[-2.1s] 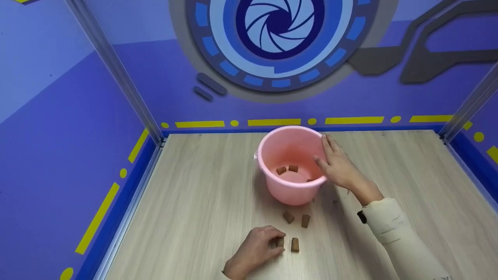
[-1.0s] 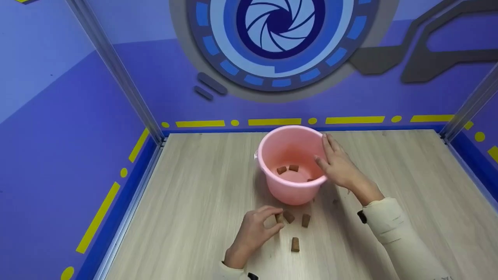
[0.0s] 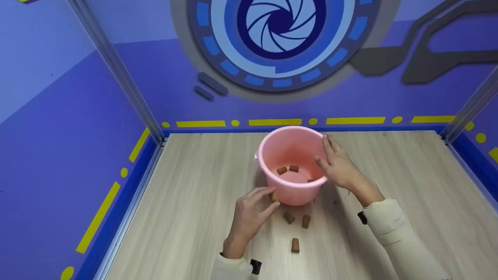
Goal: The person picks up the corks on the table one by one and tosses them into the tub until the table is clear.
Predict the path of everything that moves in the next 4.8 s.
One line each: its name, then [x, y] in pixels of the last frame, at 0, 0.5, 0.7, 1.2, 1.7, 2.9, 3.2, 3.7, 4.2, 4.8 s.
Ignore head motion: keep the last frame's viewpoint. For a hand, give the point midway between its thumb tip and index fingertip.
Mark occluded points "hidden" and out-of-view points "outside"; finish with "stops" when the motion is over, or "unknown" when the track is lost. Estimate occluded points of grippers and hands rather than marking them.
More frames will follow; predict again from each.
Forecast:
brown cork: [274, 197] [276, 189] [278, 188] [281, 179] [285, 176] [285, 173] [285, 173] [288, 176] [291, 179] [291, 179]
left hand: [280, 199] [282, 192] [283, 190] [287, 182] [290, 178] [290, 175] [291, 175] [291, 175] [290, 178] [287, 185]

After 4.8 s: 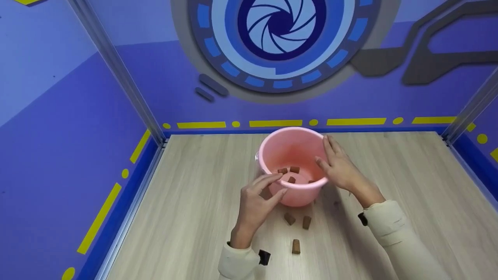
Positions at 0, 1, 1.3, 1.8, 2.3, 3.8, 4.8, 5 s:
left hand: [288, 186] [294, 199] [297, 207] [301, 218] [303, 227] [305, 251] [302, 248] [302, 249]

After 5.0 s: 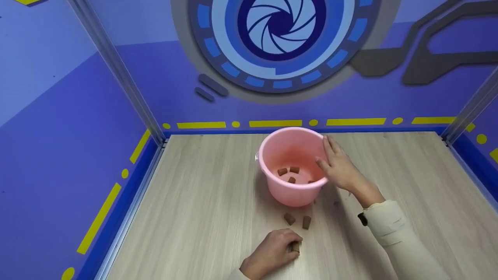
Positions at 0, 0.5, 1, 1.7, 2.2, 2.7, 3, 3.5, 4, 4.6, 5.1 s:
brown cork: [296, 247] [296, 247] [296, 246] [294, 237] [290, 228] [287, 216] [285, 207] [287, 200] [287, 190] [287, 180] [288, 176]
left hand: [302, 249] [302, 248] [302, 247] [300, 239] [297, 230] [294, 218] [293, 209] [293, 201] [293, 191] [293, 180] [293, 176]

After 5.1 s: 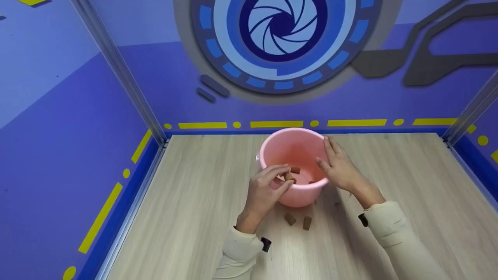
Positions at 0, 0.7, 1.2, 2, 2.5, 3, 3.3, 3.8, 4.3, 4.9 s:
left hand: [294, 177] [295, 175] [295, 175] [293, 177] [286, 181] [276, 186] [273, 190] [278, 199] [283, 208] [287, 213]

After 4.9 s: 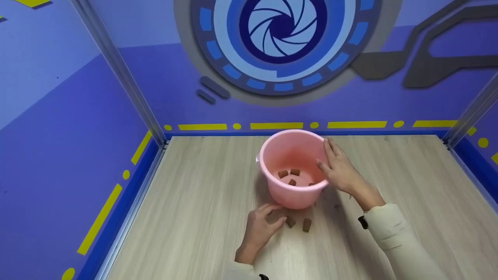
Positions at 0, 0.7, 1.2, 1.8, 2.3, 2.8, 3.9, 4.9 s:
brown cork: [290, 222] [290, 222] [290, 222] [290, 221] [290, 221] [290, 221] [283, 221] [279, 211]
left hand: [286, 215] [292, 219] [293, 222] [294, 226] [294, 226] [294, 227] [288, 224] [284, 213]

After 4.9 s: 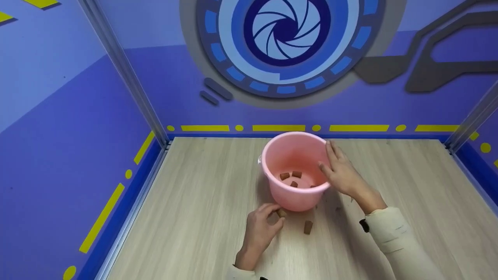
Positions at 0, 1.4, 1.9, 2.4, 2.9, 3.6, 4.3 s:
brown cork: [281, 212] [275, 195] [275, 189] [279, 183] [283, 179] [286, 175] [288, 175]
left hand: [285, 215] [280, 197] [279, 191] [282, 185] [288, 180] [290, 177] [292, 176]

